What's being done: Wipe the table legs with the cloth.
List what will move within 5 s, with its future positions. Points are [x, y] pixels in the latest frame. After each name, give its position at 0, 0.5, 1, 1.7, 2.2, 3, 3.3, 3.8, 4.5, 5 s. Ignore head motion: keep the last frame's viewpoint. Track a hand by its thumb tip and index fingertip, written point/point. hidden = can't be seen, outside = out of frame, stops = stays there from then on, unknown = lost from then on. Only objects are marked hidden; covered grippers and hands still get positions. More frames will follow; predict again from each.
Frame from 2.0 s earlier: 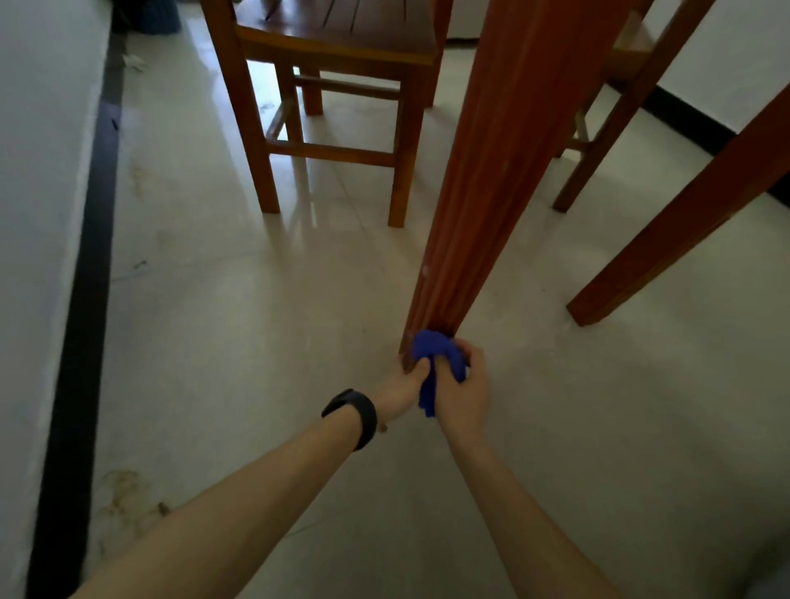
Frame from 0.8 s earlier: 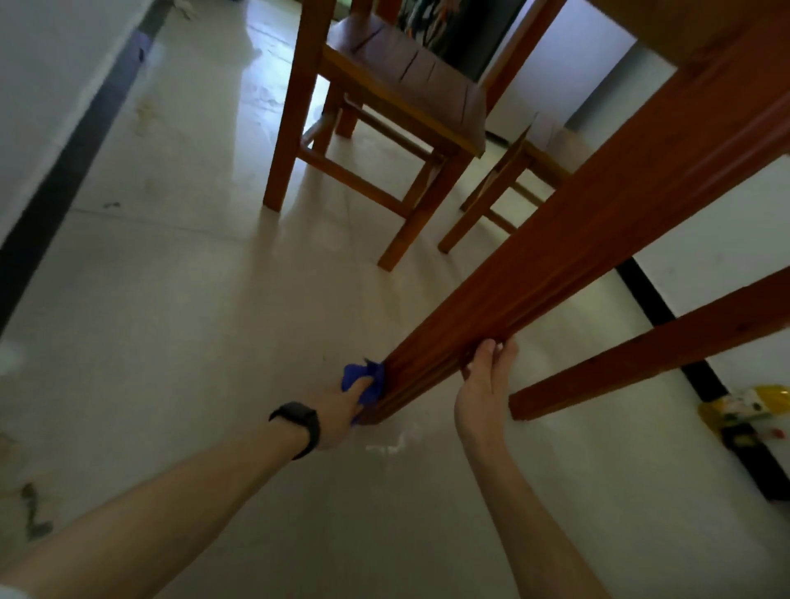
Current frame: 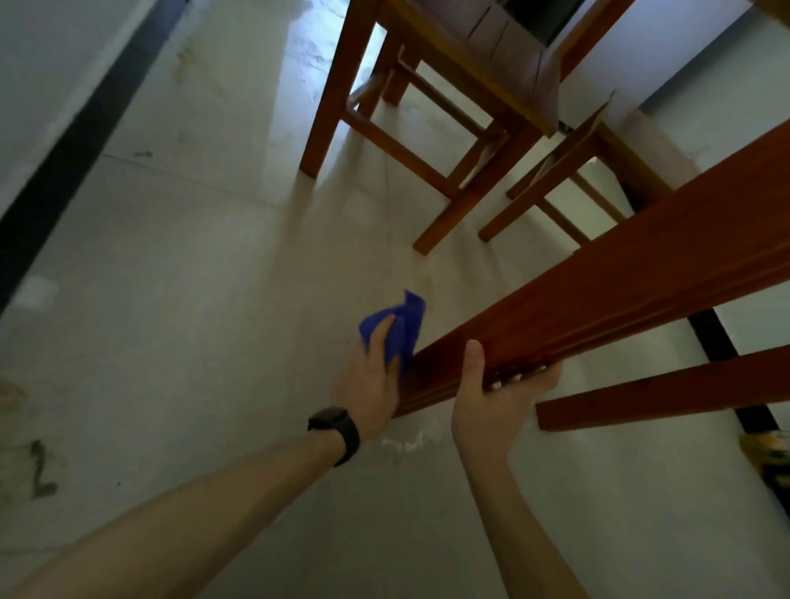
blue cloth: [396, 329] [378, 339] [388, 324] [449, 351] [535, 317] [441, 465] [502, 493] [485, 374] [444, 445] outside
left hand: [399, 358]/[391, 320] [381, 374]/[379, 340] [379, 331]/[398, 313] [454, 361]/[472, 326] [545, 383]/[575, 359] [453, 443]/[463, 434] [535, 466]/[533, 475] [515, 337]/[527, 334] [513, 424]/[505, 368] outside
right hand: [475, 340]/[557, 334] [470, 341]/[552, 336] [474, 357]/[546, 330] outside/[760, 233] [685, 340]/[682, 299] [545, 446]/[524, 420] [518, 449]/[495, 451] [448, 399]/[485, 376] [457, 446]/[451, 425] [774, 454]/[747, 444]

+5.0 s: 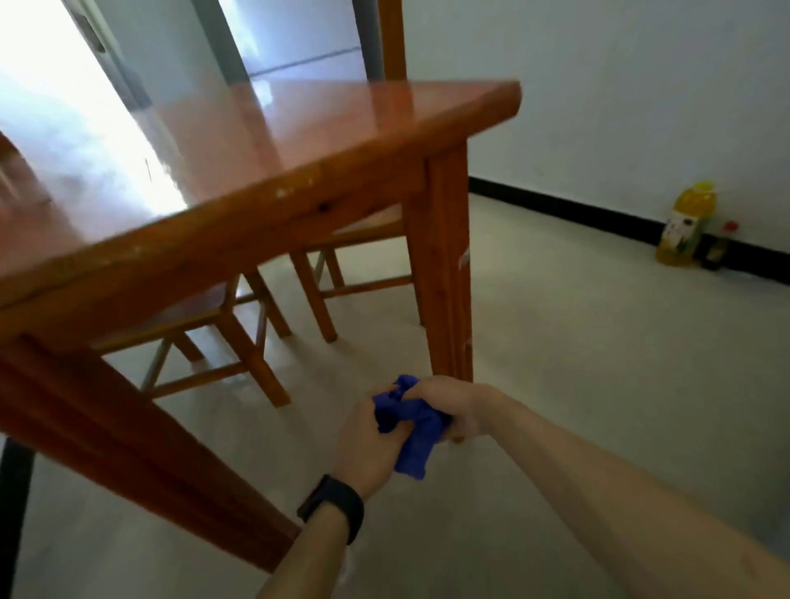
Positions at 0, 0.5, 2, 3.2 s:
blue cloth: [413, 421] [508, 274] [445, 231] [468, 319]
left hand: [420, 407]/[419, 395] [510, 274]/[512, 220] [455, 130]/[433, 101] [457, 133]/[436, 100]
right hand: [394, 410]/[389, 412] [481, 272]/[476, 246] [427, 272]/[443, 226] [458, 344]/[477, 313]

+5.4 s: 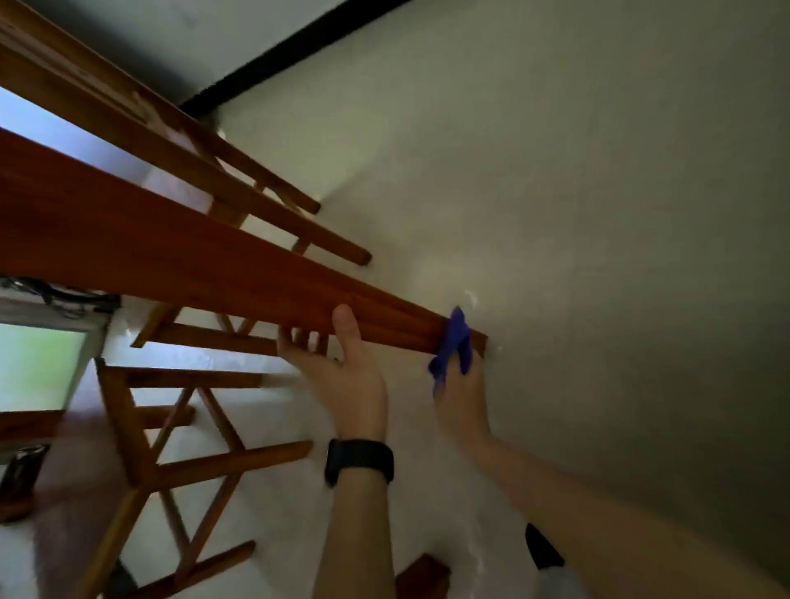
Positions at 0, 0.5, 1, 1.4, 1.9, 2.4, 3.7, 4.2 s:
blue cloth: [452, 346] [486, 365] [484, 368] [192, 162] [377, 277] [451, 368] [487, 364] [491, 372]
left hand: [343, 306]/[279, 311] [343, 312]/[283, 320] [346, 311]/[288, 317] [225, 291]/[144, 298] [99, 268]/[36, 267] [341, 318]/[308, 318] [440, 365]/[420, 361] [457, 359]/[448, 343]
right hand: [441, 377]/[447, 340] [470, 367]/[468, 364] [492, 352]/[485, 356] [165, 133]/[121, 108] [362, 251]/[340, 263] [428, 340]/[431, 356] [376, 290]/[366, 289] [474, 351]/[490, 375]

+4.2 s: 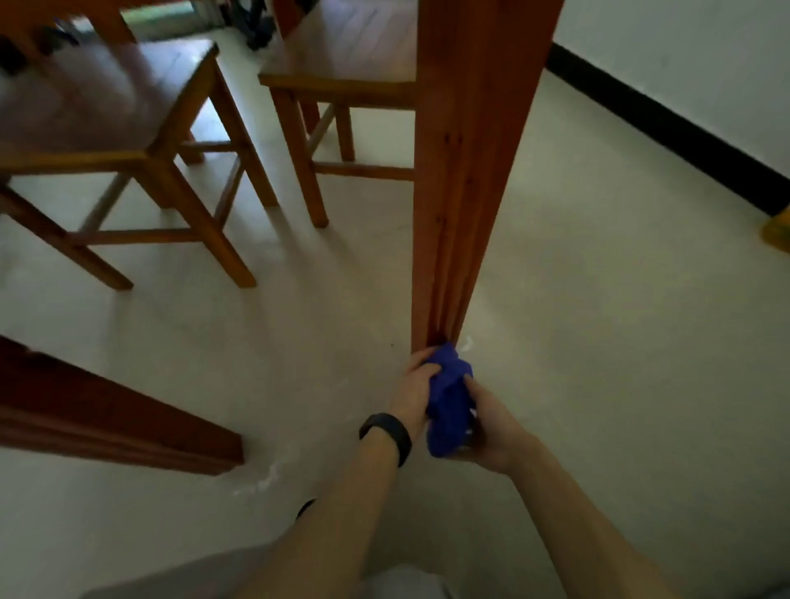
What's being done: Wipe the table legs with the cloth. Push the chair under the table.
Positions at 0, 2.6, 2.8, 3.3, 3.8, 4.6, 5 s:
blue cloth: [448, 399] [441, 358] [446, 298] [437, 310] [434, 370] outside hidden
left hand: [441, 366]/[446, 351] [441, 284]/[416, 255] [447, 288]/[426, 242] [461, 255]/[425, 184] [446, 259]/[401, 220] unknown
right hand: [459, 375]/[441, 399] [466, 349]/[464, 357] [467, 309]/[484, 286] [434, 314]/[477, 289] [429, 355]/[447, 349] unknown

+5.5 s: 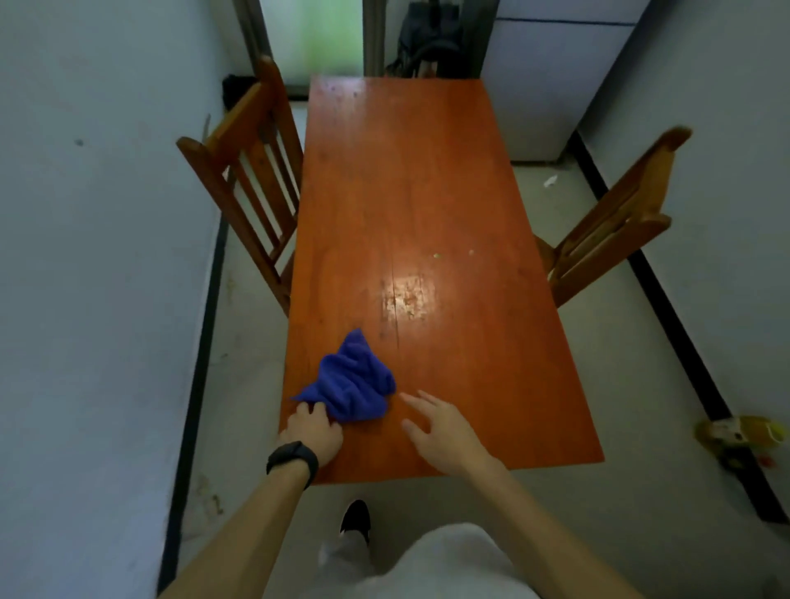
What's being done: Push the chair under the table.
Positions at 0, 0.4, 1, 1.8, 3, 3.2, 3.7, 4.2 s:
wooden slat-back chair: [590, 247] [590, 247] [590, 247] [600, 216] [633, 221] [625, 219] [585, 190] [574, 191]
left hand: [334, 422]/[323, 406] [563, 358]/[540, 354] [755, 220]/[734, 208] [676, 183]/[649, 199] [713, 197]/[691, 220] [699, 201]/[678, 219] [631, 169]/[619, 189] [608, 182]/[590, 200]
right hand: [401, 420]/[401, 387] [613, 405]/[595, 391] outside [684, 154]/[661, 147] [703, 156]/[664, 158] [692, 153]/[656, 157] [623, 124]/[589, 133] [602, 137]/[572, 141]

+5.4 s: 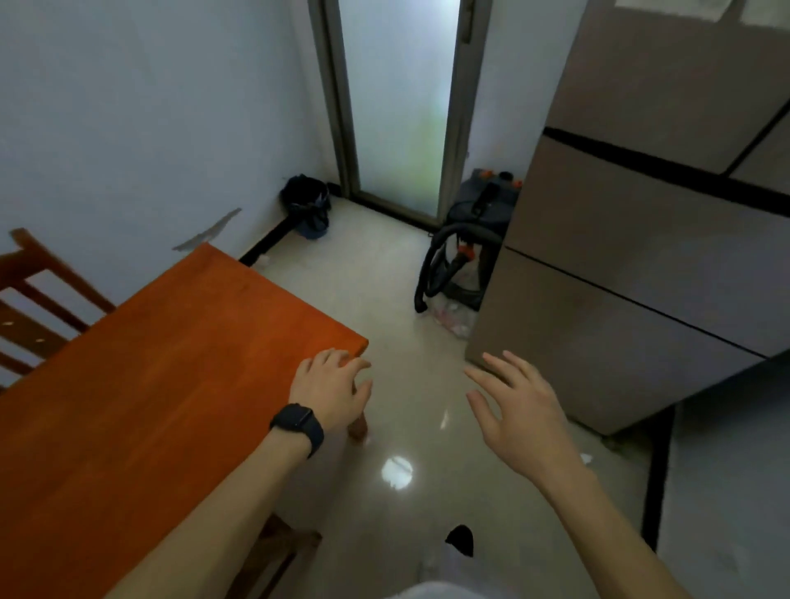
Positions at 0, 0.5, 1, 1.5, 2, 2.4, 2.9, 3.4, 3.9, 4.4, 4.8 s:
wooden slat-back chair: [35, 319] [35, 319] [35, 319] [35, 319] [35, 319] [35, 319] [35, 319] [28, 323] [23, 338] outside outside
left hand: [369, 377]/[368, 359] [347, 224]/[339, 216] [303, 188]/[296, 187] [232, 174]/[220, 179] [133, 215]/[124, 231] [48, 229]/[39, 247] [1, 246]/[8, 267] outside outside outside outside
right hand: [476, 392]/[470, 375] [456, 187]/[452, 175] [369, 147]/[365, 144] [282, 140]/[272, 143] [155, 142]/[141, 148] [53, 167]/[36, 176] outside outside outside outside outside

